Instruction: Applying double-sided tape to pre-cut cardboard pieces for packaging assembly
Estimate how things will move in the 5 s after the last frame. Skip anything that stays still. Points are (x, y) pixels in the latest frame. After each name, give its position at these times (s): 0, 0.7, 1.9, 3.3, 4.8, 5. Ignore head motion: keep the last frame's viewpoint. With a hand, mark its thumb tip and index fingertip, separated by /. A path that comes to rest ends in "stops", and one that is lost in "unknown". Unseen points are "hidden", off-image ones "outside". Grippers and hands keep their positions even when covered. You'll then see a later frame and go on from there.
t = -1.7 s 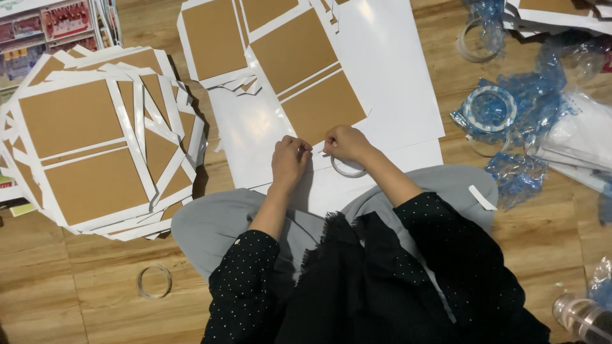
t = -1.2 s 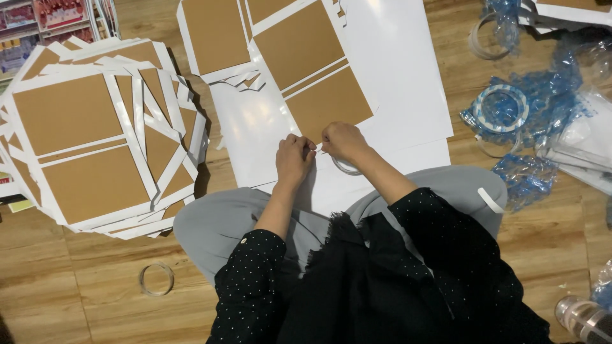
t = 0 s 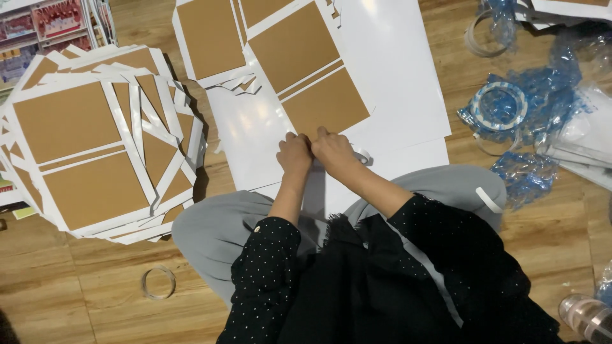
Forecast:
thin white double-sided tape roll: (360, 157) (375, 145) (401, 135) (399, 132) (388, 150) (409, 150)
left hand: (309, 151)/(306, 146) (313, 153)/(310, 151) (316, 154)/(312, 153) (312, 153)/(309, 148) (354, 146)/(364, 124) (358, 152)/(364, 126)
right hand: (328, 153)/(325, 151) (346, 141)/(351, 130) (375, 125)/(378, 120) (377, 122)/(377, 118) (385, 121)/(392, 124) (417, 115)/(415, 118)

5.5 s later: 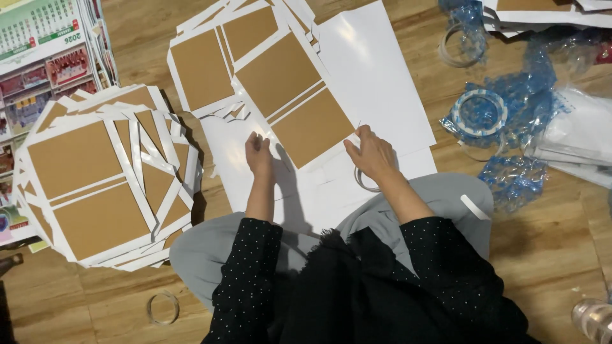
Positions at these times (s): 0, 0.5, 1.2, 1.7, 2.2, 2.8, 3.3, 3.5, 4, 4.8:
thin white double-sided tape roll: (370, 176) (372, 167) (368, 164) (376, 169) (375, 178) (335, 199) (338, 223) (337, 226) (332, 226) (329, 256)
brown cardboard piece with white flaps: (296, 103) (296, 103) (297, 107) (243, 88) (78, 169) stops
left hand: (266, 140)/(254, 134) (264, 140)/(260, 137) (272, 143)/(269, 140) (223, 131)/(191, 116) (39, 204)/(44, 215) (334, 198)/(331, 180) (340, 249)/(329, 231) (354, 249)/(336, 227) (337, 236)/(330, 227) (333, 274)/(329, 290)
right hand: (347, 140)/(359, 137) (353, 135)/(365, 126) (353, 142)/(355, 124) (370, 137)/(382, 123) (369, 147)/(381, 132) (327, 204)/(330, 175) (344, 235)/(346, 202) (349, 240)/(342, 204) (367, 223)/(342, 200) (391, 182)/(390, 162)

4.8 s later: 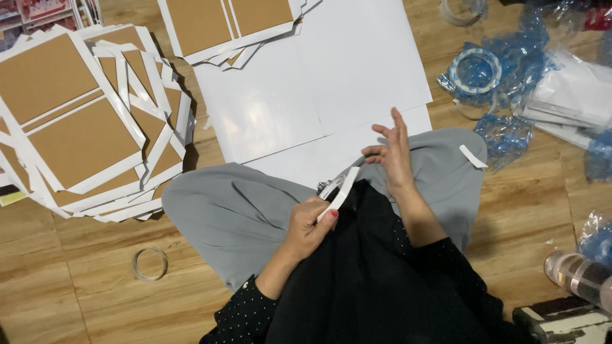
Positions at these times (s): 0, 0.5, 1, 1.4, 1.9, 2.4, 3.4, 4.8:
thin white double-sided tape roll: (335, 194) (326, 177) (346, 159) (351, 173) (385, 131) (384, 124) (358, 147) (317, 131)
brown cardboard piece with white flaps: (228, 9) (228, 9) (228, 9) (228, 9) (228, 9) outside (318, 62) (318, 62)
left hand: (338, 210)/(333, 228) (344, 199)/(343, 196) (340, 174)/(333, 165) (326, 172)/(323, 173) (230, 101)/(225, 99) (185, 52)/(193, 60) (319, 128)/(312, 122) (276, 119)/(281, 115)
right hand: (397, 126)/(394, 113) (332, 169)/(326, 171) (344, 173)/(338, 167) (338, 173)/(338, 167) (388, 98)/(386, 101) (394, 83)/(392, 75) (337, 134)/(339, 130) (298, 115)/(299, 115)

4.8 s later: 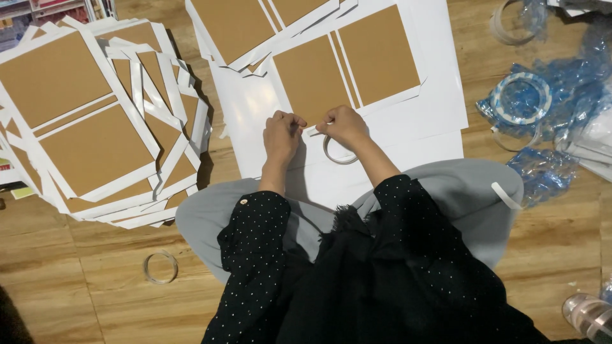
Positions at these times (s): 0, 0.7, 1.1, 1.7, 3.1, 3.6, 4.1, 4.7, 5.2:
thin white double-sided tape roll: (340, 147) (339, 150) (337, 149) (339, 149) (449, 107) (445, 107) (412, 129) (409, 134) (406, 137)
left hand: (297, 130)/(302, 127) (298, 131)/(302, 128) (299, 130)/(302, 128) (307, 132)/(304, 128) (309, 132)/(304, 128) (309, 133)/(305, 127) (362, 149)/(359, 118) (311, 167)/(284, 151) (377, 142)/(386, 118)
right hand: (321, 130)/(322, 129) (320, 128)/(323, 127) (321, 127)/(322, 127) (322, 127)/(324, 124) (424, 93)/(432, 93) (424, 93)/(431, 91) (395, 107)/(398, 108) (395, 111)/(397, 109) (394, 110)/(395, 113)

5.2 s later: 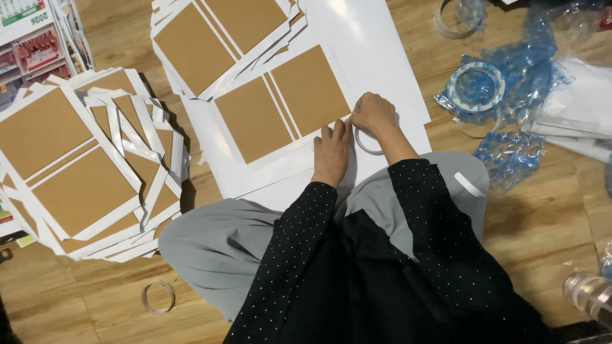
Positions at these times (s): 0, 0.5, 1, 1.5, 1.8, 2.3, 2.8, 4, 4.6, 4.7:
thin white double-sided tape roll: (371, 138) (363, 141) (380, 145) (360, 145) (367, 157) (354, 154) (341, 229) (341, 187) (344, 155) (343, 156)
brown cardboard piece with white flaps: (281, 106) (281, 106) (281, 106) (282, 103) (284, 111) (292, 80) stops
left hand: (342, 147)/(346, 123) (338, 142)/(347, 122) (340, 154)/(344, 124) (247, 163)/(253, 167) (266, 145)/(260, 148) (255, 83)/(224, 60) (333, 206)/(346, 212) (317, 180)/(315, 177) (304, 154)/(302, 149) (303, 154)/(302, 149)
right hand: (354, 114)/(356, 117) (356, 112)/(361, 113) (380, 111)/(382, 112) (343, 117)/(348, 108) (348, 127)/(357, 121) (349, 119)/(356, 113) (397, 170)/(351, 196) (321, 177)/(324, 176) (317, 148)/(321, 144) (319, 147)/(323, 143)

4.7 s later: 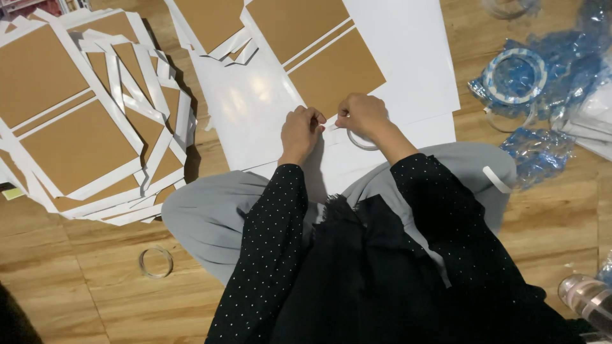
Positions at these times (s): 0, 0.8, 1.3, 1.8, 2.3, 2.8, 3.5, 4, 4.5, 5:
thin white double-sided tape roll: (363, 136) (370, 127) (383, 110) (412, 96) (413, 100) (411, 102) (408, 100) (411, 103) (399, 115) (396, 113)
left hand: (322, 129)/(320, 123) (327, 129)/(321, 123) (326, 128)/(320, 122) (326, 128)/(320, 123) (328, 127)/(320, 123) (326, 128)/(321, 124) (322, 126)/(318, 109) (324, 152)/(324, 130) (363, 116)/(379, 93) (369, 120)/(366, 92)
right hand: (338, 123)/(343, 119) (339, 123)/(343, 119) (348, 112)/(355, 101) (385, 92)/(391, 88) (392, 90)/(395, 86) (394, 88)/(392, 87) (393, 84)/(392, 84) (391, 83)/(391, 84) (391, 88)/(392, 87) (394, 60)/(407, 60)

